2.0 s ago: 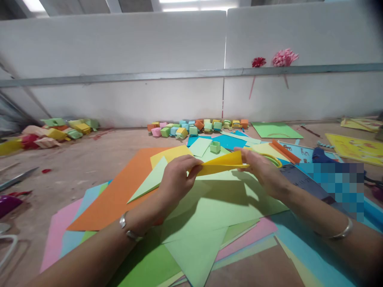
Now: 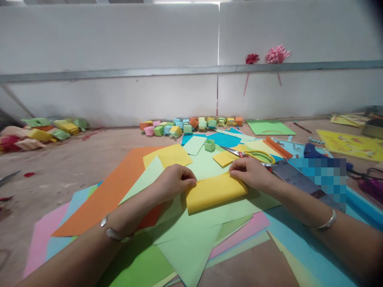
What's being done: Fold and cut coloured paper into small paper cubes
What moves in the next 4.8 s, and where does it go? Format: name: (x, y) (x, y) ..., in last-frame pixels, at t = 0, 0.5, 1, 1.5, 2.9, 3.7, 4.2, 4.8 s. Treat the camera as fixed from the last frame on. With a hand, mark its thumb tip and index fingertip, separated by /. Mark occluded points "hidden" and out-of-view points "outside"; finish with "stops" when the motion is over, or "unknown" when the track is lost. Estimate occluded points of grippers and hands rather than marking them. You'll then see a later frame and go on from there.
yellow square paper sheet: (215, 193) (216, 192) (218, 194) (219, 192) (223, 190) stops
right hand: (232, 172)/(231, 175) (231, 168)/(231, 175) (233, 175)/(233, 179) (235, 176)/(234, 180) (237, 177)/(232, 182) (236, 177)/(232, 181) (235, 175)/(233, 180) (255, 225)/(257, 237)

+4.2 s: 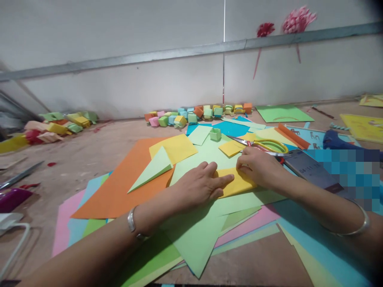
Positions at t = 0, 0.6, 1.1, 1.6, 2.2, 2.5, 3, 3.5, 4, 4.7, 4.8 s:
left hand: (223, 189)/(233, 180) (222, 189)/(232, 179) (221, 189)/(232, 180) (234, 197)/(227, 173) (188, 184)/(196, 165) (211, 191)/(210, 170) (215, 180)/(213, 184) (211, 172)/(207, 175) (213, 172)/(211, 177) (204, 174)/(205, 173) (204, 176)/(199, 185)
right hand: (243, 166)/(240, 171) (264, 217)/(265, 228) (255, 214)/(258, 214) (257, 218)/(261, 228) (258, 211)/(257, 221) (256, 208)/(258, 221) (238, 171)/(238, 180) (229, 167)/(238, 169) (230, 168)/(234, 177) (225, 171)/(226, 178) (225, 171)/(227, 178)

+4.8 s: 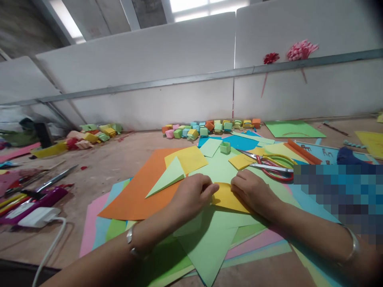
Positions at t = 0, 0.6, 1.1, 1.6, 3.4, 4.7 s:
yellow square paper sheet: (234, 198) (236, 199) (237, 199) (237, 199) (235, 199) (232, 175)
left hand: (215, 187)/(210, 195) (207, 209)/(210, 217) (215, 221)/(226, 212) (208, 228)/(200, 229) unknown
right hand: (235, 183)/(236, 190) (234, 183)/(236, 191) (234, 183)/(236, 191) (233, 183)/(235, 190) (233, 184)/(236, 192) (260, 192)/(242, 192)

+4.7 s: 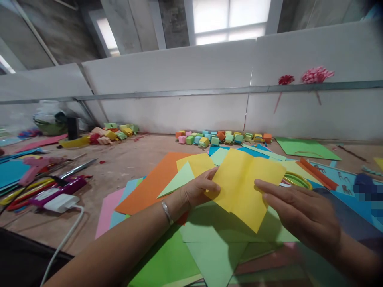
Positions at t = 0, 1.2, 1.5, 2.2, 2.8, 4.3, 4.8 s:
yellow square paper sheet: (246, 187) (240, 183) (242, 182) (243, 185) (239, 200) (240, 206) (241, 206)
left hand: (223, 190)/(238, 174) (222, 183)/(221, 176) (224, 175)/(228, 173) (224, 178)/(228, 173) (222, 184)/(225, 187) (220, 193)/(223, 196) (235, 193)/(229, 199)
right hand: (275, 208)/(258, 205) (258, 180)/(256, 181) (259, 179)/(268, 191) (261, 176)/(260, 177) (256, 182)/(256, 189) (258, 191)/(256, 194) (258, 191)/(256, 195)

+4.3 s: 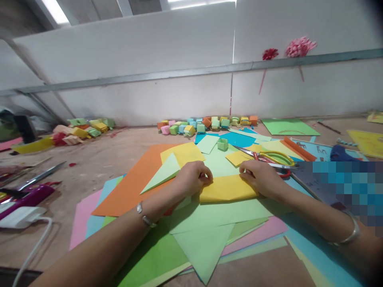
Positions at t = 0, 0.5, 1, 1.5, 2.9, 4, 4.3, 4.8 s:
left hand: (207, 180)/(211, 183) (222, 179)/(217, 185) (233, 192)/(215, 183) (231, 203)/(216, 186) (220, 202)/(242, 192) (220, 202)/(242, 192) (220, 203)/(242, 190) (215, 162)/(208, 166)
right hand: (244, 173)/(242, 177) (244, 174)/(243, 178) (245, 173)/(243, 178) (244, 173)/(243, 178) (251, 172)/(246, 178) (261, 244)/(242, 221) (262, 187)/(255, 194) (250, 180)/(249, 182)

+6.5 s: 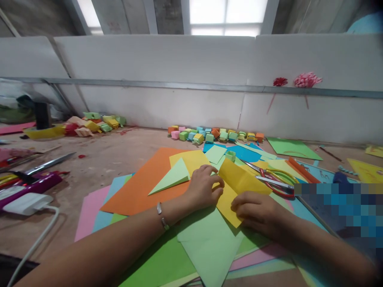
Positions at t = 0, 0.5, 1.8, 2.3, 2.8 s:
yellow square paper sheet: (240, 190) (235, 187) (234, 191) stops
left hand: (220, 188)/(223, 188) (219, 197)/(223, 187) (226, 206)/(220, 216) (226, 208)/(228, 213) (226, 214)/(233, 212)
right hand: (240, 217)/(238, 221) (242, 197)/(246, 207) (245, 200)/(251, 210) stops

